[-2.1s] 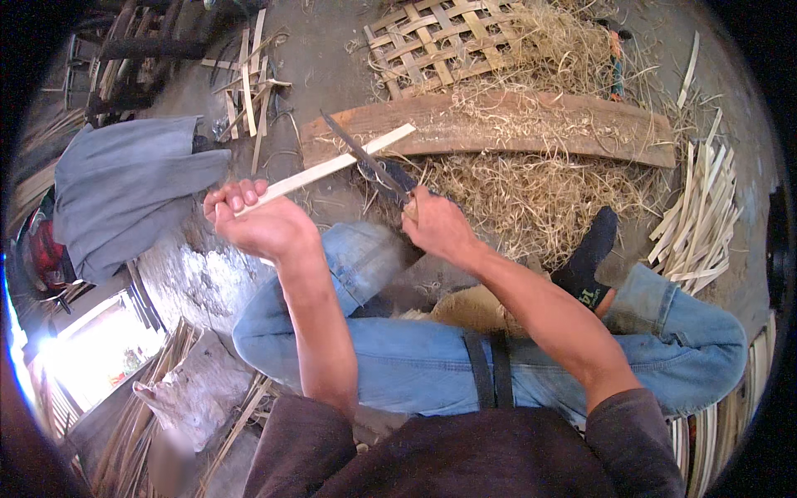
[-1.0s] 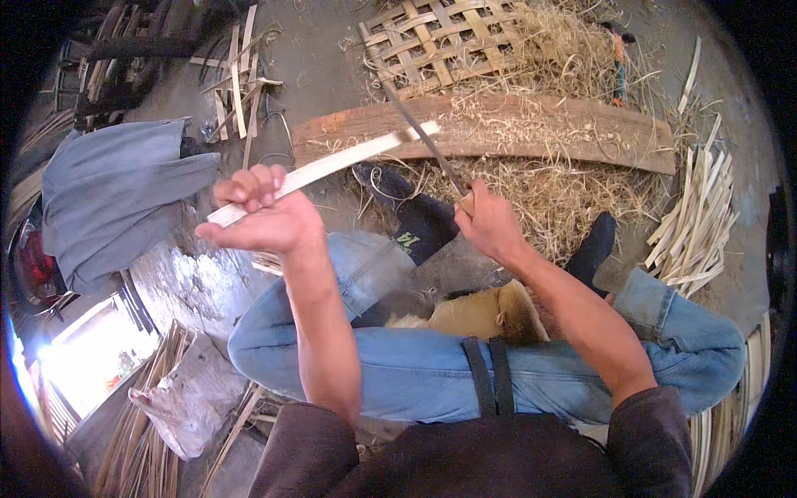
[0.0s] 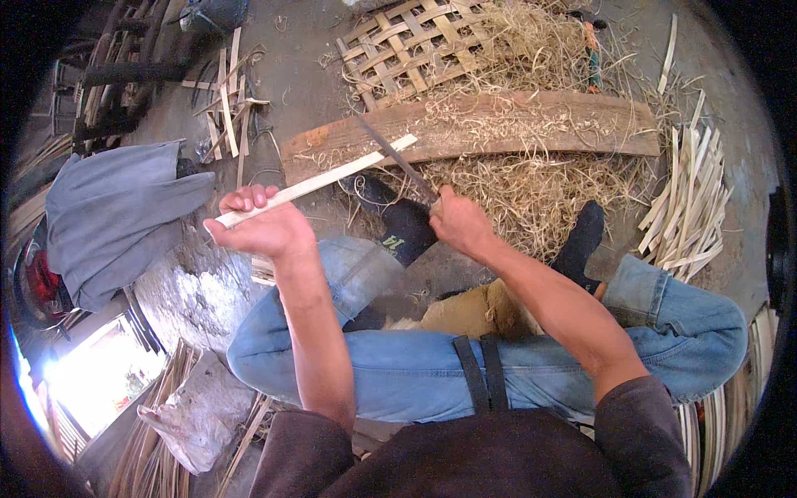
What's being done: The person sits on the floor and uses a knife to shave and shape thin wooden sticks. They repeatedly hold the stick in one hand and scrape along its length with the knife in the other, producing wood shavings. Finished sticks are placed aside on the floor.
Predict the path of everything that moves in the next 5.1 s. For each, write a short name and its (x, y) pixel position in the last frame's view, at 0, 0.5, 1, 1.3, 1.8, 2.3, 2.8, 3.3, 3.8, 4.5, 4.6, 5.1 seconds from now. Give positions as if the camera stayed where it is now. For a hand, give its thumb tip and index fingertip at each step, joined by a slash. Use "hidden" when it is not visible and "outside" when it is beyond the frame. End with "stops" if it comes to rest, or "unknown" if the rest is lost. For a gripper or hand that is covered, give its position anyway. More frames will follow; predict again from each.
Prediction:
thin pale bamboo strip: (316, 182) (307, 182) (307, 174) (312, 176) (309, 172) (314, 171) (302, 169) (309, 166) (307, 166) (298, 165) (309, 172) (312, 160)
long knife with wooden handle: (408, 171) (427, 164) (442, 160) (350, 204) (444, 166) (445, 157) (420, 147) (338, 200) (398, 169) (456, 155) (436, 172) (393, 171)
left hand: (198, 224)/(235, 207) (200, 224)/(235, 210) (204, 221)/(230, 204) (201, 215)/(230, 194) (208, 217)/(231, 196) (213, 228)/(233, 198) (193, 215)/(228, 185) (194, 219)/(228, 199) (195, 221)/(235, 203) (184, 235)/(212, 221) (193, 231)/(224, 213) (200, 202)/(223, 180)
right hand: (433, 215)/(445, 203) (452, 206)/(463, 195) (466, 215)/(476, 204) (402, 240)/(416, 227) (470, 220)/(478, 206) (467, 220)/(478, 206) (430, 202)/(446, 191) (388, 243)/(397, 221) (427, 203)/(436, 185) (463, 209)/(476, 198) (453, 215)/(467, 203) (406, 233)/(423, 218)

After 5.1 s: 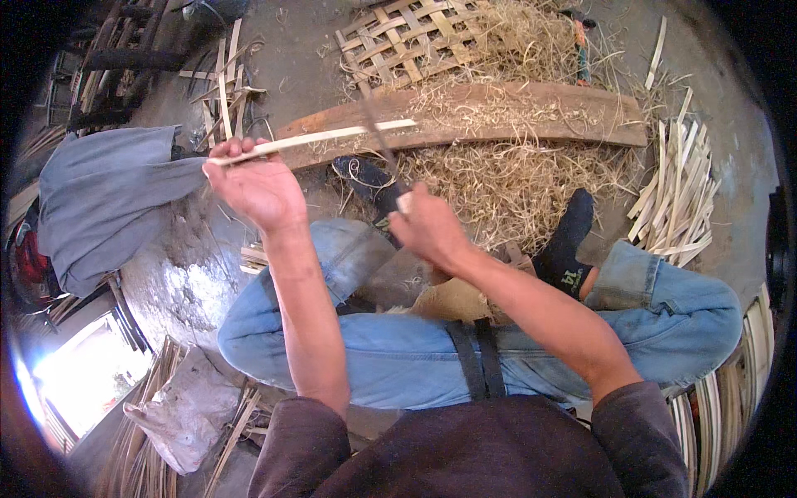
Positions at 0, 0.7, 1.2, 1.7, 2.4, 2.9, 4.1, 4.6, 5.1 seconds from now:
thin pale bamboo strip: (310, 137) (310, 130) (313, 133) (316, 134) (312, 139) (299, 151) (309, 147) (305, 155) (303, 152)
long knife with wooden handle: (387, 156) (395, 151) (369, 158) (404, 139) (427, 142) (439, 146) (423, 152) (437, 164) (429, 145)
left hand: (197, 172)/(222, 153) (201, 161)/(224, 148) (203, 170)/(231, 168) (204, 166)/(232, 168) (203, 176)/(234, 174) (193, 192)/(216, 191) (208, 192)/(225, 194) (209, 202)/(222, 203) (209, 190)/(219, 192)
right hand: (399, 216)/(416, 203) (411, 192)/(427, 180) (385, 208)/(396, 190) (422, 190)/(434, 182) (443, 195)/(452, 185) (452, 196)/(466, 187) (449, 200)/(462, 189) (460, 211)/(469, 201) (448, 203)/(461, 193)

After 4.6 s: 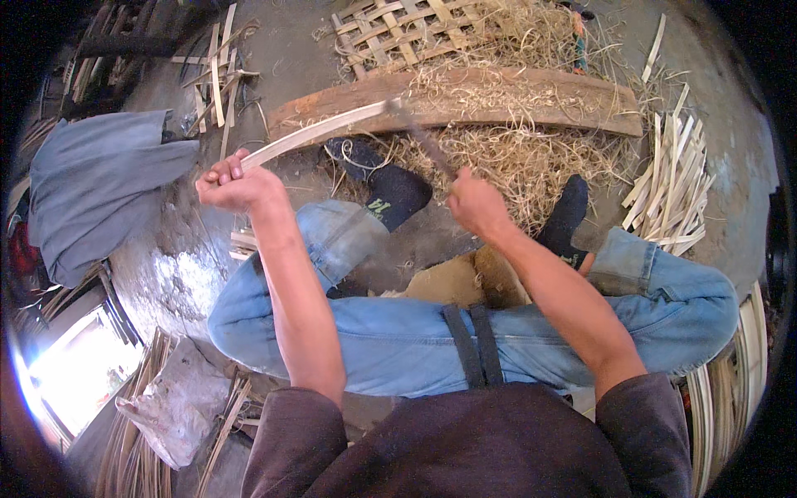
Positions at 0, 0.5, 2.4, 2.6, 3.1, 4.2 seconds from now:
thin pale bamboo strip: (300, 136) (299, 132) (303, 89) (335, 103) (307, 126) (347, 114)
long knife with wooden handle: (432, 148) (425, 129) (434, 65) (420, 128) (394, 133) (356, 150)
left hand: (202, 182)/(215, 183) (202, 170)/(212, 173) (275, 97)/(266, 90) (300, 98)/(286, 90) (217, 139)/(219, 127) (253, 175)/(259, 167)
right hand: (455, 195)/(464, 186) (443, 187)/(456, 177) (428, 140)/(440, 115) (427, 167)/(437, 146) (422, 187)/(431, 166) (410, 205)/(412, 179)

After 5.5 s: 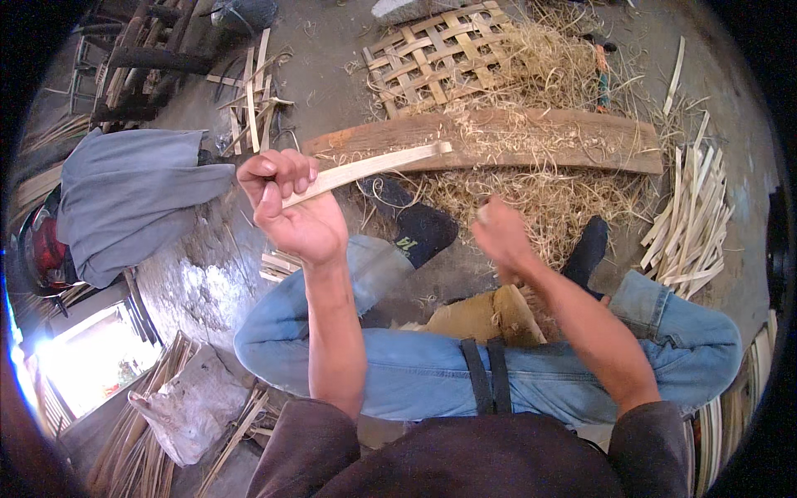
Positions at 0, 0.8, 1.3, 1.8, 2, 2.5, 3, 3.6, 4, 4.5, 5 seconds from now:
thin pale bamboo strip: (359, 169) (366, 173) (365, 175) (363, 170) (362, 167) (369, 162) (377, 183) (381, 174) (379, 173) (348, 151) (352, 155)
long knife with wooden handle: (466, 184) (389, 197) (423, 180) (464, 168) (419, 189) (458, 163) (429, 202) (446, 174) (477, 174) (456, 173) (421, 168)
left hand: (272, 189)/(268, 171) (272, 189)/(262, 182) (265, 185)/(256, 180) (255, 177)/(264, 157) (250, 185)/(256, 167) (255, 183)/(254, 148) (291, 228)/(306, 208) (281, 225)/(292, 216) (267, 217)/(284, 207) (244, 166)/(256, 151) (244, 167)/(267, 154)
right hand: (477, 222)/(489, 210) (419, 250)/(430, 233) (452, 228)/(464, 212) (479, 232)/(487, 223) (461, 250)/(466, 233) (479, 214)/(487, 203) (441, 240)/(452, 221) (480, 216)/(487, 202) (500, 214)/(510, 202) (466, 226)/(479, 214) (450, 238)/(463, 220)

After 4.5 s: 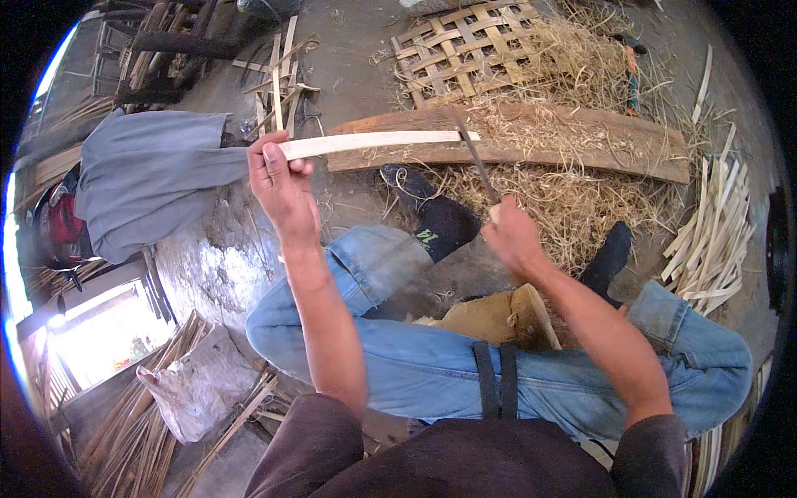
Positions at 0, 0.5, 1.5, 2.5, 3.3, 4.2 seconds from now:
long knife with wooden handle: (481, 168) (445, 160) (413, 177) (486, 169) (372, 191) (489, 170)
left hand: (265, 148)/(278, 134) (264, 149)/(289, 137) (273, 159)/(298, 142) (263, 154)/(290, 162) (287, 151)/(284, 162) (283, 151)/(284, 165)
right hand: (488, 224)/(502, 212) (472, 233)/(485, 216) (418, 244)/(435, 223) (495, 221)/(507, 208) (399, 258)/(423, 236) (508, 215)/(518, 203)

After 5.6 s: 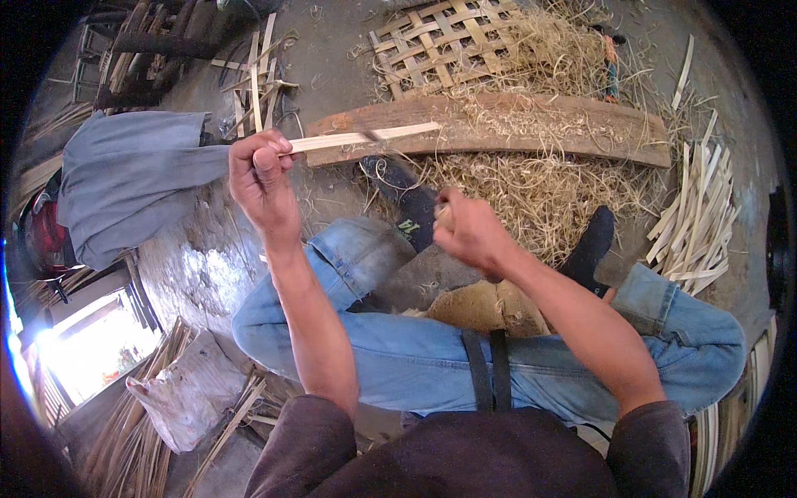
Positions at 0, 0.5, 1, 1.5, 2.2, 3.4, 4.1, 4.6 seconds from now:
thin pale bamboo strip: (352, 138) (347, 129) (352, 132) (349, 136) (334, 132) (347, 139) (332, 152) (326, 156)
long knife with wooden handle: (411, 174) (474, 163) (353, 179) (425, 155) (445, 163) (418, 167) (402, 172) (435, 162)
left hand: (264, 155)/(273, 148) (247, 146)/(257, 143) (273, 141)/(267, 150) (265, 143)/(264, 157) (247, 135)/(245, 153) (221, 163)/(257, 169) (221, 180)/(249, 196) (203, 197)/(233, 205)
right hand: (441, 228)/(447, 207) (484, 202)/(498, 191) (372, 241)/(390, 202) (447, 201)/(451, 185) (456, 204)/(469, 197) (449, 218)/(460, 209) (433, 222)/(444, 208) (456, 209)/(464, 198)

